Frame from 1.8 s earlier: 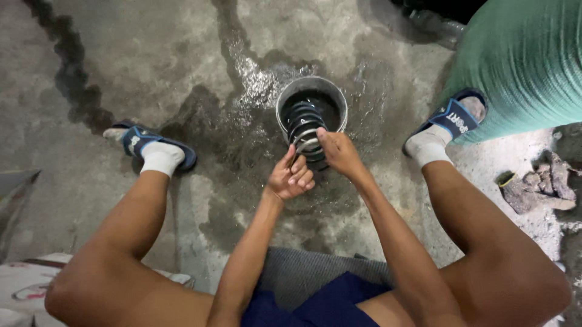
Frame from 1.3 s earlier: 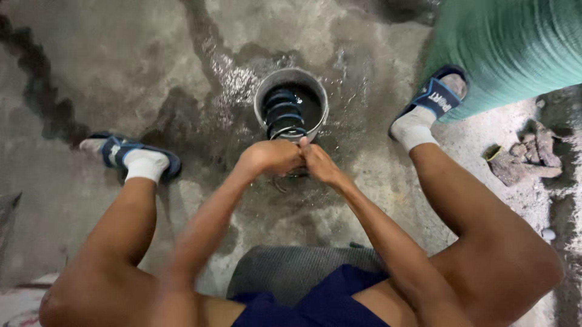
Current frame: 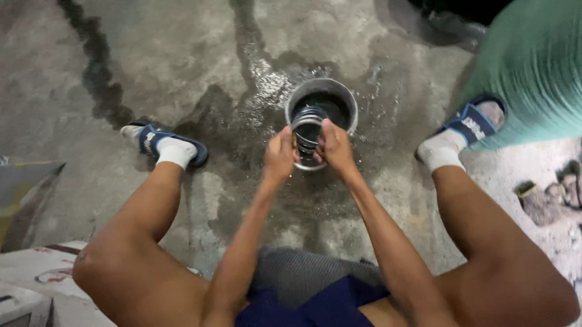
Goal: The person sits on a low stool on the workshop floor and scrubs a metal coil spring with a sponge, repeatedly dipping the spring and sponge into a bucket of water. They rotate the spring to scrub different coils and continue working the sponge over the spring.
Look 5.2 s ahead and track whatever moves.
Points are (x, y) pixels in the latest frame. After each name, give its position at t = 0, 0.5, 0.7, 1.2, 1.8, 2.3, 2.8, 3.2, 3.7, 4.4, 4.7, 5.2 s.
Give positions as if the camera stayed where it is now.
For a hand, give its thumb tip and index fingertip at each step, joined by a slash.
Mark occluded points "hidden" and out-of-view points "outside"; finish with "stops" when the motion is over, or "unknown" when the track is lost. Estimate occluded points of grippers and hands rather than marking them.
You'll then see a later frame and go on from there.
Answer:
black metal coil spring: (309, 136) (315, 142) (312, 132) (323, 120) (302, 144) (297, 120) (316, 145) (310, 143) (392, 102) (366, 31) (344, 62) (317, 78)
yellow and black scrubbing sponge: hidden (301, 138) (287, 121) (327, 148) (305, 139) (288, 133) (319, 123) (294, 106) hidden hidden hidden hidden
left hand: (287, 130)/(296, 147) (298, 126)/(303, 147) (283, 112)/(297, 128) (309, 137)/(321, 139) (299, 134)/(294, 151) (272, 121)/(287, 131) (315, 113)/(318, 134) (292, 97)/(296, 103) (323, 94)/(331, 95) (218, 7)/(268, 32) (204, 59)/(251, 79) (218, 92)/(226, 102)
right hand: (328, 120)/(324, 137) (343, 117)/(321, 134) (337, 126)/(329, 113) (349, 115)/(343, 105) (290, 152)/(291, 131) (331, 127)/(325, 117) (331, 130)/(326, 128) (320, 139)/(318, 140) (513, 41)/(480, 70) outside (490, 9)/(446, 26) (412, 65)/(404, 77)

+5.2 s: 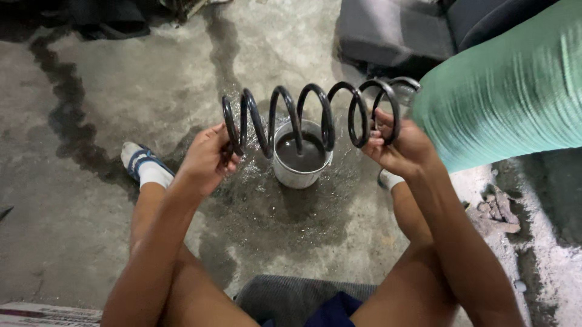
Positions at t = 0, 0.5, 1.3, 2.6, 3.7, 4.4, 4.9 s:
black metal coil spring: (314, 116) (301, 109) (307, 138) (289, 128) (289, 138) (327, 117) (372, 111)
left hand: (229, 127)/(235, 135) (210, 128)/(216, 141) (213, 130)/(221, 143) (210, 155)/(219, 141) (204, 176)/(213, 144) (252, 123)/(255, 89) unknown
right hand: (381, 109)/(377, 116) (379, 116)/(359, 111) (381, 111)/(374, 98) (371, 124)/(358, 120) (367, 128)/(347, 123) (373, 119)/(365, 132) (392, 111)/(387, 122)

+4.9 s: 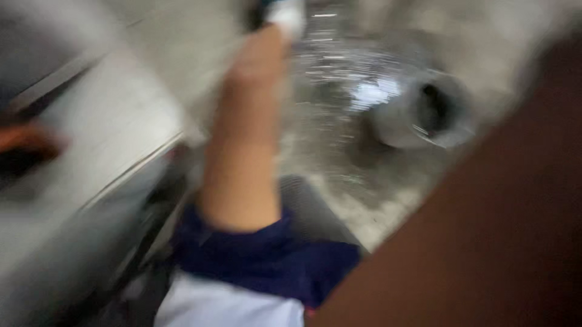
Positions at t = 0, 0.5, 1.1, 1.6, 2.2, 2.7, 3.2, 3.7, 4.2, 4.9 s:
black metal coil spring: outside outside (534, 101) (539, 164) (502, 149) (391, 175) (370, 193) (374, 198) (358, 199) (357, 186)
right hand: outside outside outside/(572, 102) outside/(570, 155) (557, 142)/(536, 147) (420, 161)/(407, 161) (409, 181)/(403, 180) (412, 188)/(388, 190) (385, 191)/(371, 199) (383, 169)/(373, 173)

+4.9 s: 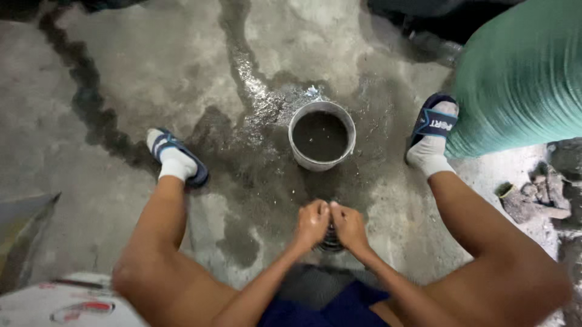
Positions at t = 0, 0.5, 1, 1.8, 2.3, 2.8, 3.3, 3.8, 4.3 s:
black metal coil spring: (329, 234) (344, 227) (407, 148) (463, 159) (409, 145) (389, 144) (402, 143) (402, 145) (396, 147)
yellow and black scrubbing sponge: hidden hidden hidden (321, 132) (309, 127) (308, 129) (305, 125) (300, 121) (300, 128)
left hand: (328, 201)/(326, 199) (301, 184)/(309, 185) (325, 137)/(322, 127) (325, 136)/(322, 119) (310, 140)/(312, 114) (313, 133)/(312, 112) (307, 133)/(308, 117) (309, 119)/(305, 118) (306, 145)/(302, 109)
right hand: (335, 205)/(334, 209) (336, 216)/(339, 190) (475, 141)/(459, 124) (524, 149)/(505, 157) (458, 123)/(445, 132) (430, 119)/(416, 130) (441, 122)/(425, 135) (441, 124)/(423, 140) (432, 129)/(416, 145)

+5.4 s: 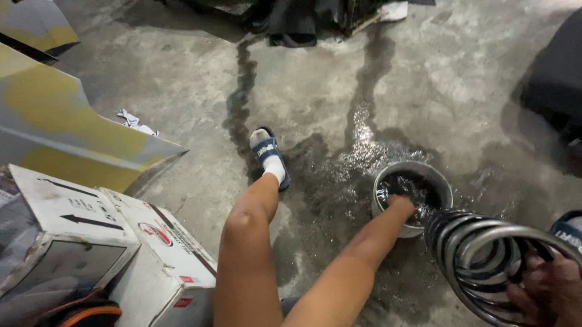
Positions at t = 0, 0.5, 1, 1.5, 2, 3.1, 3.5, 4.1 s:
black metal coil spring: (491, 259) (521, 268) (512, 258) (472, 225) (481, 216) (495, 237) (489, 233) (489, 233)
yellow and black scrubbing sponge: hidden (415, 204) (407, 187) (404, 184) (401, 183) (400, 223) (403, 191) (406, 188)
left hand: (420, 212)/(411, 208) (416, 210)/(415, 199) (399, 186)/(403, 187) (399, 192)/(397, 187) (403, 178)/(402, 183) (415, 207)/(423, 191) (407, 187)/(410, 173) (409, 192)/(409, 181)
right hand: (555, 265)/(539, 279) outside/(575, 289) outside/(555, 276) (539, 224)/(508, 228) (549, 212)/(521, 220) (567, 244)/(528, 250) (564, 241)/(526, 247) (569, 236)/(533, 242)

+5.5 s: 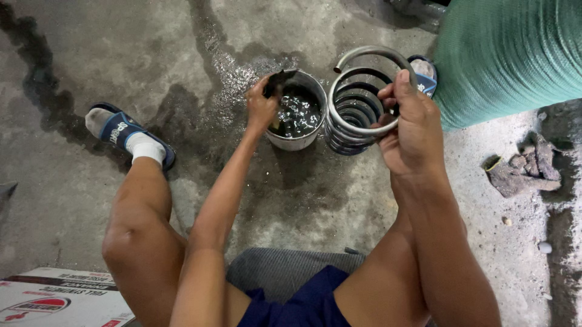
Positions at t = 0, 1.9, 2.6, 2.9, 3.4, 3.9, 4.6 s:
black metal coil spring: (364, 104) hidden (349, 109) (339, 104) (333, 106) (354, 110) (366, 117)
yellow and black scrubbing sponge: (277, 89) hidden (273, 109) (275, 102) (279, 92) (278, 87) (291, 99)
left hand: (279, 85)/(278, 70) (257, 118)/(256, 99) (267, 99)/(275, 96) (259, 92)/(287, 89) (276, 97)/(284, 85) (285, 108)/(282, 102) (284, 100)/(287, 110)
right hand: (411, 74)/(389, 97) (287, 96)/(281, 104) (394, 71)/(392, 91) (392, 59)/(389, 77) (378, 61)/(374, 73) (405, 64)/(399, 80) (417, 71)/(412, 88)

